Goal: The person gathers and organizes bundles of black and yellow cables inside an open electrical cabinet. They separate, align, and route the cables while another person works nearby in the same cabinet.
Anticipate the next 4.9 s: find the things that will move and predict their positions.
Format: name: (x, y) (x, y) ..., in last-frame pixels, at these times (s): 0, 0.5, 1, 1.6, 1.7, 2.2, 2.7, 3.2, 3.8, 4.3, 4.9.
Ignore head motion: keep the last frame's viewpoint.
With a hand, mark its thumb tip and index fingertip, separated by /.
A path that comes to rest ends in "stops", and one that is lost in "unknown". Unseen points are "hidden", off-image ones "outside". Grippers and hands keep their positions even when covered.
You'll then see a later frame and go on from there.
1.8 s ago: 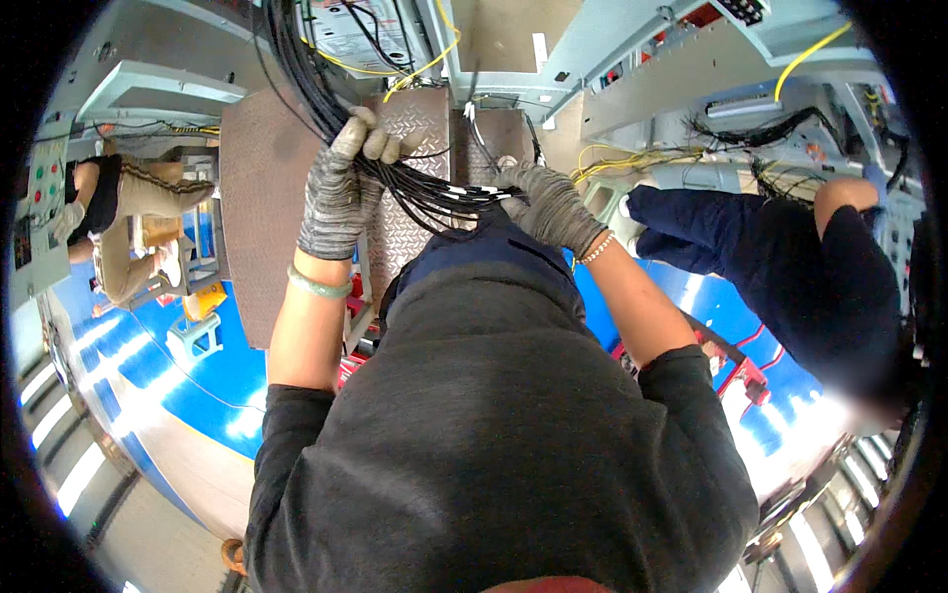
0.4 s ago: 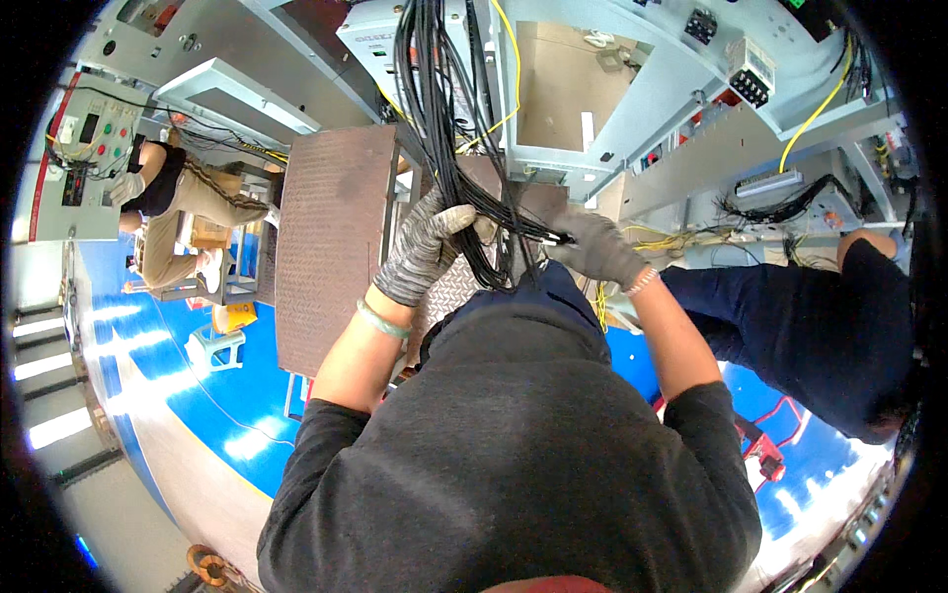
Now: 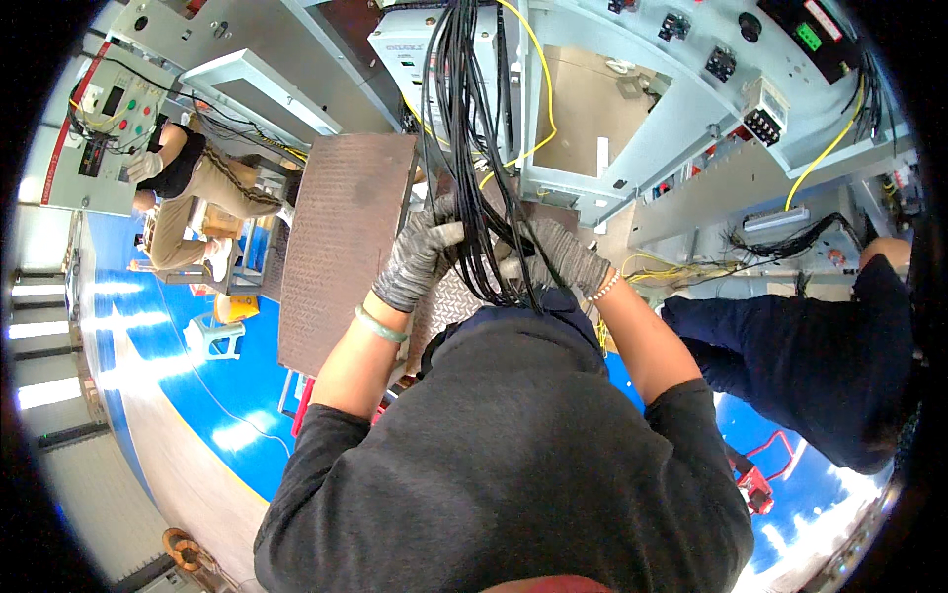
bundle of black cables with white labels: (471, 200) (486, 185) (492, 180) (493, 182) (488, 183) (489, 194) (496, 189) (493, 192) (426, 211) (460, 202) (495, 172)
left hand: (463, 223)/(482, 208) (456, 219)/(468, 205) (473, 220)/(433, 166) (475, 229)/(466, 206) (480, 234)/(469, 209) (471, 230)/(470, 224) (490, 242)/(492, 230) (499, 243)/(470, 215) (399, 214)/(410, 239) (443, 222)/(439, 247) (350, 241)/(359, 236)
right hand: (503, 255)/(499, 241) (508, 256)/(500, 252) (508, 251)/(498, 234) (505, 252)/(495, 235) (503, 247)/(495, 235) (500, 252)/(500, 207) (498, 257)/(494, 247) (509, 280)/(475, 241) (551, 244)/(495, 238) (505, 196)/(485, 192) (483, 200)/(485, 196)

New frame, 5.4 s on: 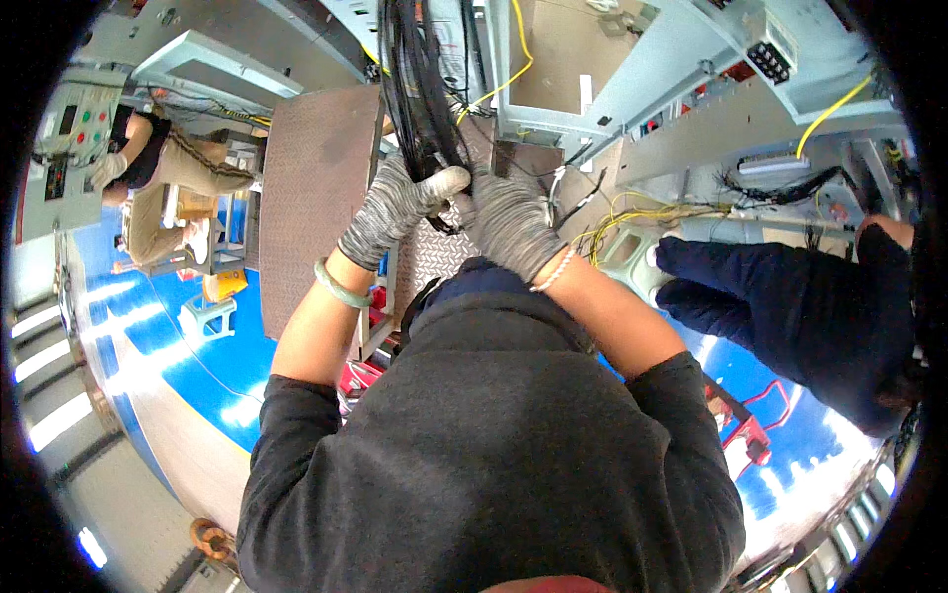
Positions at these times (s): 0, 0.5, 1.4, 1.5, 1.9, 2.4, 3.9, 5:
bundle of black cables with white labels: (422, 148) (396, 152) (403, 188) (396, 196) (380, 208) (376, 226) (384, 233) (388, 231)
left hand: (460, 171)/(452, 155) (442, 157)/(438, 165) (460, 211)/(467, 223) (452, 210)/(458, 230) (422, 219)/(429, 238) (407, 233)/(415, 257) (409, 234)/(415, 250) (422, 231)/(430, 244)
right hand: (461, 205)/(472, 181) (507, 254)/(514, 238) (490, 262)/(495, 250) (486, 273)/(497, 251) (642, 247)/(642, 234) (603, 232)/(606, 203) (631, 259)/(622, 235) (622, 284)/(592, 275)

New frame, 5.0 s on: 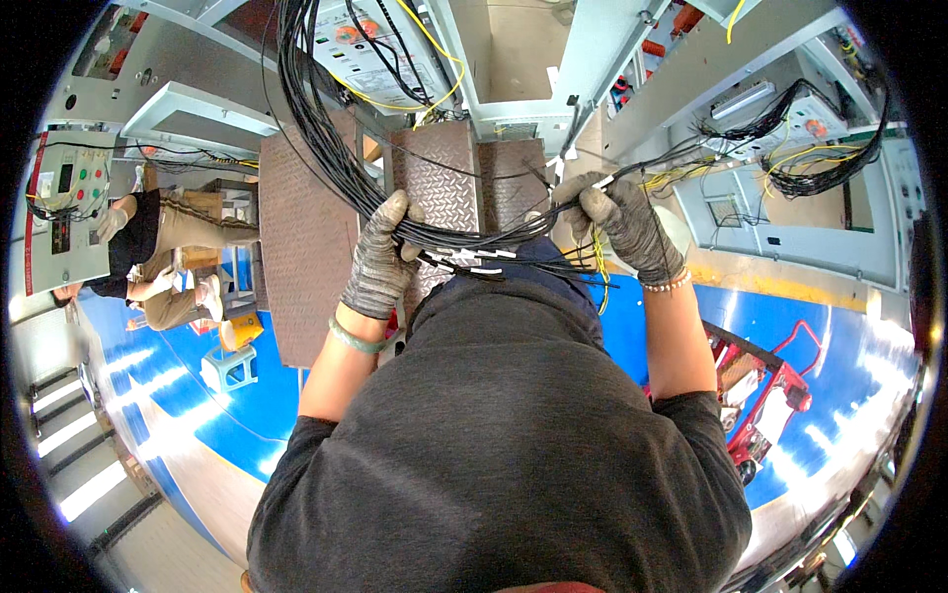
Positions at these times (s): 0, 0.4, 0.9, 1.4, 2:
left hand: (397, 199)/(406, 211) (401, 194)/(411, 206) (381, 193)/(393, 218) (378, 195)/(389, 217) (372, 194)/(386, 216)
right hand: (584, 193)/(560, 203) (591, 151)/(563, 159) (604, 160)/(585, 154) (581, 206)/(568, 200) (621, 223)/(613, 198)

